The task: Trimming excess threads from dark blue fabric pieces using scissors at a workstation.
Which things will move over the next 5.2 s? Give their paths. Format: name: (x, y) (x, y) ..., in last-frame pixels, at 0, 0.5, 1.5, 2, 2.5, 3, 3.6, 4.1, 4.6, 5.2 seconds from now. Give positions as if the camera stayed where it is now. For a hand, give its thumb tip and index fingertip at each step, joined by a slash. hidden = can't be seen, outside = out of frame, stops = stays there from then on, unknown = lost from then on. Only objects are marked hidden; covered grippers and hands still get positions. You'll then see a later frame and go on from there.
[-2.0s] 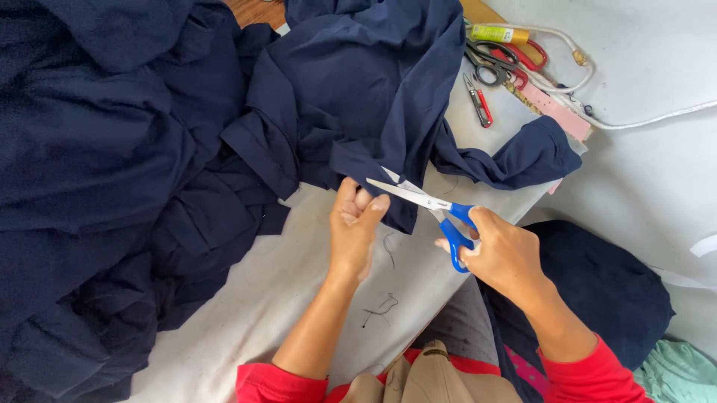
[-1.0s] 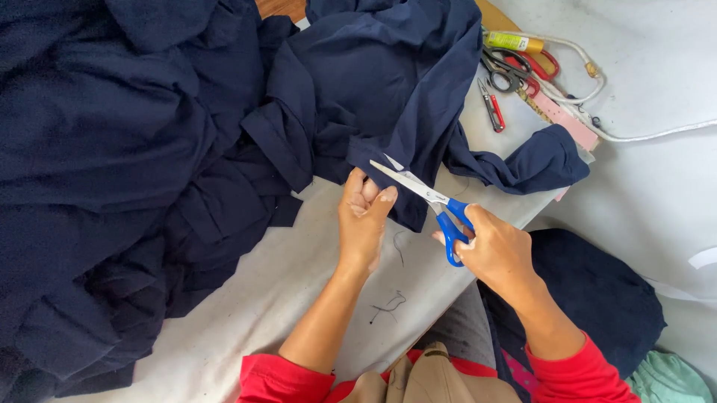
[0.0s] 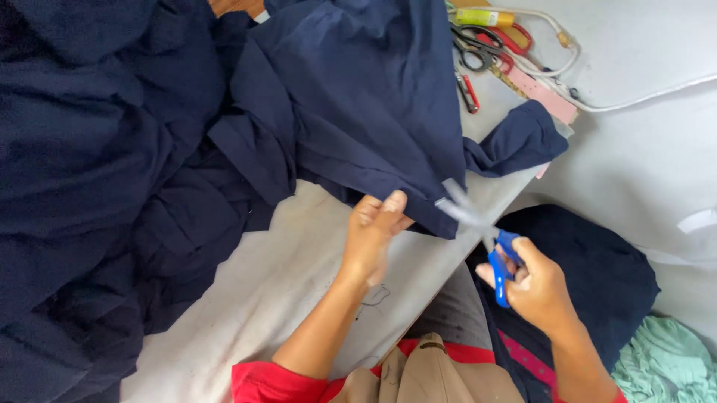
blue-handled scissors: (486, 228) (467, 231) (455, 205) (412, 193) (413, 204) (417, 205) (421, 201) (417, 197) (412, 191) (411, 191)
navy long-sleeved shirt: (370, 101) (373, 97) (367, 94) (362, 86) (368, 77) (363, 79) stops
left hand: (399, 197)/(404, 188) (390, 210)/(389, 189) (387, 202)/(376, 172) (361, 188)/(343, 154) (356, 195)/(339, 158) (359, 190)/(346, 158) (369, 190)/(351, 157) (363, 177)/(338, 148) (369, 181)/(345, 151) (373, 183)/(336, 143)
right hand: (479, 266)/(497, 254) (474, 265)/(486, 247) (487, 234)/(494, 231) (419, 230)/(441, 221) (438, 239)/(449, 228) (430, 243)/(444, 231) (432, 239)/(450, 226) (432, 235)/(447, 223) (423, 230)/(441, 216) (426, 227)/(444, 218)

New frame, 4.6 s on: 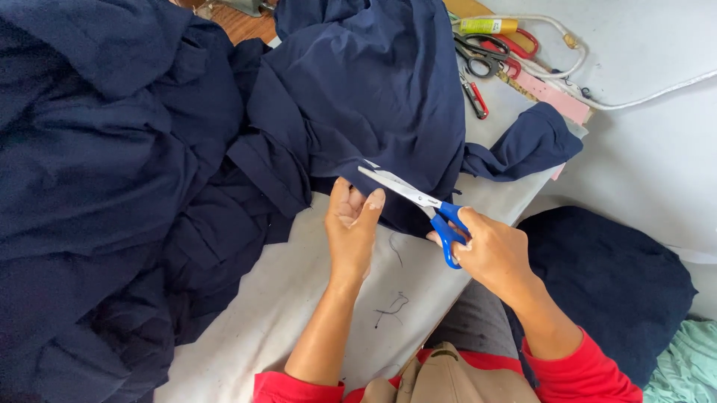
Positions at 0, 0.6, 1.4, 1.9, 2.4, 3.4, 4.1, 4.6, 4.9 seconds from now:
blue-handled scissors: (425, 200) (424, 199) (447, 166) (542, 180) (573, 169) (458, 182) (462, 220) (451, 220) (457, 226)
navy long-sleeved shirt: (373, 98) (372, 100) (367, 97) (371, 117) (367, 131) (378, 103) (383, 96) (390, 98) (389, 99)
left hand: (381, 192)/(357, 165) (385, 194)/(348, 158) (394, 202)/(378, 176) (296, 169)/(300, 166) (284, 177)/(256, 221) (331, 171)/(330, 165) (384, 194)/(382, 173) (383, 195)/(372, 163) (388, 198)/(377, 170)
right hand: (437, 238)/(455, 223) (440, 235)/(458, 226) (416, 207)/(428, 190) (491, 222)/(505, 210) (524, 222)/(536, 205) (417, 227)/(429, 216) (455, 270)/(482, 255) (447, 258)/(472, 249) (451, 255)/(475, 262)

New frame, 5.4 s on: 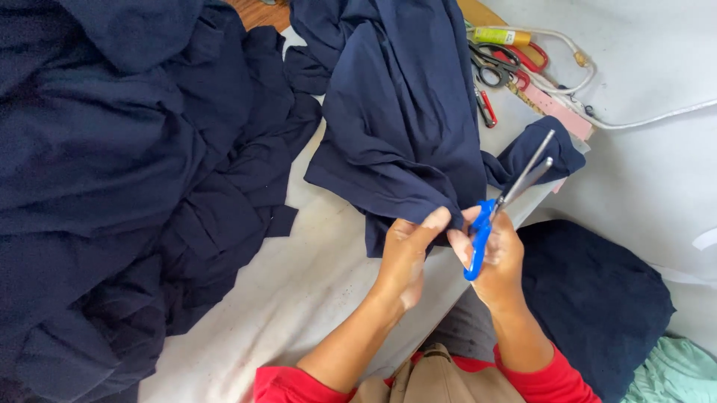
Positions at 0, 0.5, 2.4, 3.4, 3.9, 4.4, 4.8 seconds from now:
blue-handled scissors: (501, 203) (572, 216) (525, 230) (485, 226) (465, 228) (469, 222) (466, 221)
navy long-sleeved shirt: (403, 101) (416, 114) (412, 121) (411, 114) (417, 106) (412, 107) (411, 108)
left hand: (450, 213)/(444, 203) (386, 181)/(394, 173) outside (378, 176)/(375, 174) (393, 188)/(378, 198) (400, 202)/(392, 179) (390, 198)/(383, 174)
right hand: (450, 233)/(466, 220) (511, 245)/(528, 233) (476, 268)/(488, 257) (454, 275)/(461, 266) (465, 271)/(491, 260) (498, 257)/(506, 257) (487, 257)/(493, 246)

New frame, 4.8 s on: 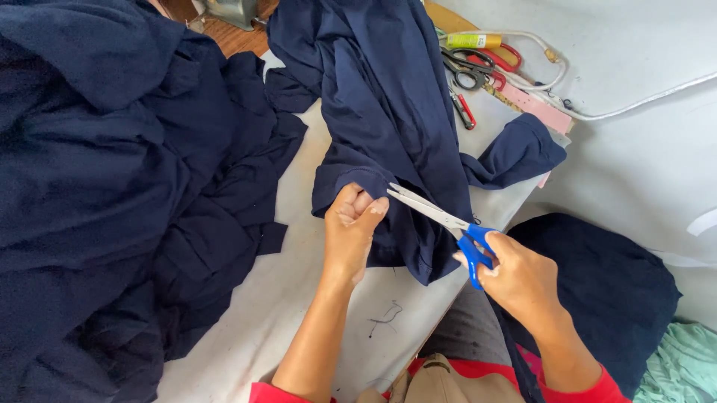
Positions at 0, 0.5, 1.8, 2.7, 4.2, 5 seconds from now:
blue-handled scissors: (454, 223) (448, 217) (434, 207) (486, 169) (526, 99) (482, 195)
navy long-sleeved shirt: (390, 118) (389, 117) (392, 117) (396, 116) (346, 95) (340, 150)
left hand: (377, 207)/(369, 183) (381, 207)/(365, 180) (388, 202)/(362, 166) (424, 237)/(441, 200) (246, 209)/(246, 181) (415, 270)/(404, 257)
right hand: (478, 256)/(482, 245) (474, 254)/(479, 241) (455, 243)/(463, 230) (443, 216)/(452, 200) (522, 135)/(531, 130) (452, 231)/(470, 224)

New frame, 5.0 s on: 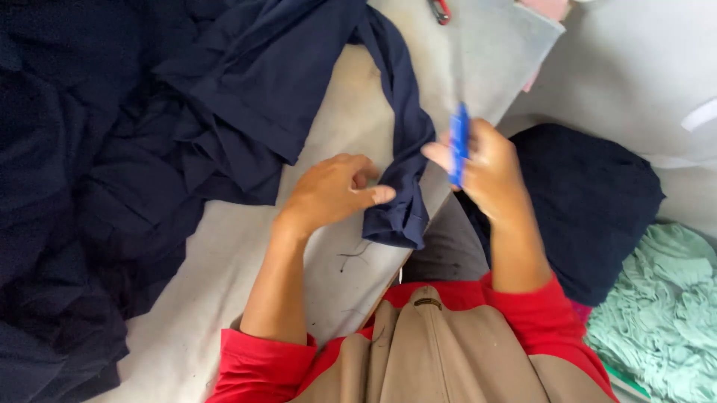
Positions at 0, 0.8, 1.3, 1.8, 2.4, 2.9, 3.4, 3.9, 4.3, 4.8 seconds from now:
blue-handled scissors: (459, 103) (382, 81) (377, 99) outside (397, 136) (404, 134) (406, 135) (416, 130) (407, 131) (399, 125)
navy long-sleeved shirt: (286, 62) (273, 19) (278, 9) outside outside outside outside outside stops
left hand: (386, 197)/(375, 184) (277, 141)/(281, 148) (295, 122)/(288, 125) (259, 99)/(257, 108) (263, 98)/(264, 107) (261, 95)/(267, 99) (265, 98)/(272, 100) (294, 107)/(288, 91) (329, 117)/(304, 81) (333, 116)/(313, 77)
right hand: (426, 150)/(448, 141) (365, 124)/(363, 124) (363, 142)/(372, 128) (414, 35)/(425, 22) (403, 183)/(432, 173) (445, 154)/(450, 147) (445, 155)/(448, 144) (450, 158)/(459, 150) (422, 169)/(438, 157) (417, 169)/(429, 150)

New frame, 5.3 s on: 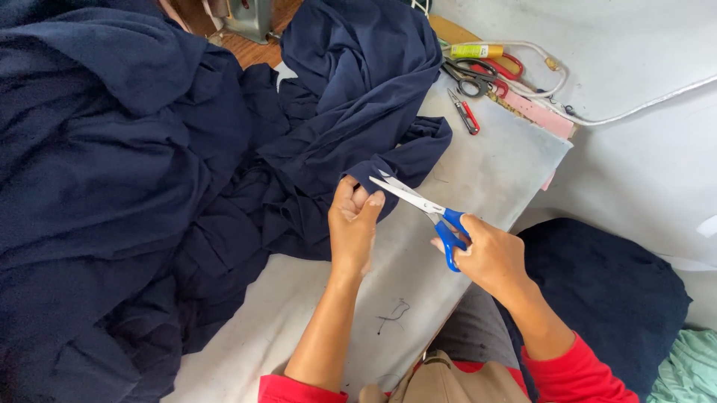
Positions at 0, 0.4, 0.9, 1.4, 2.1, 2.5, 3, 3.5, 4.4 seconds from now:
right hand: (455, 243)/(458, 233) (453, 243)/(459, 234) (445, 241)/(454, 230) (442, 240)/(453, 232) (431, 243)/(445, 231) (436, 244)/(449, 236) (434, 242)/(448, 238) (426, 245)/(445, 236) (434, 238)/(448, 233)

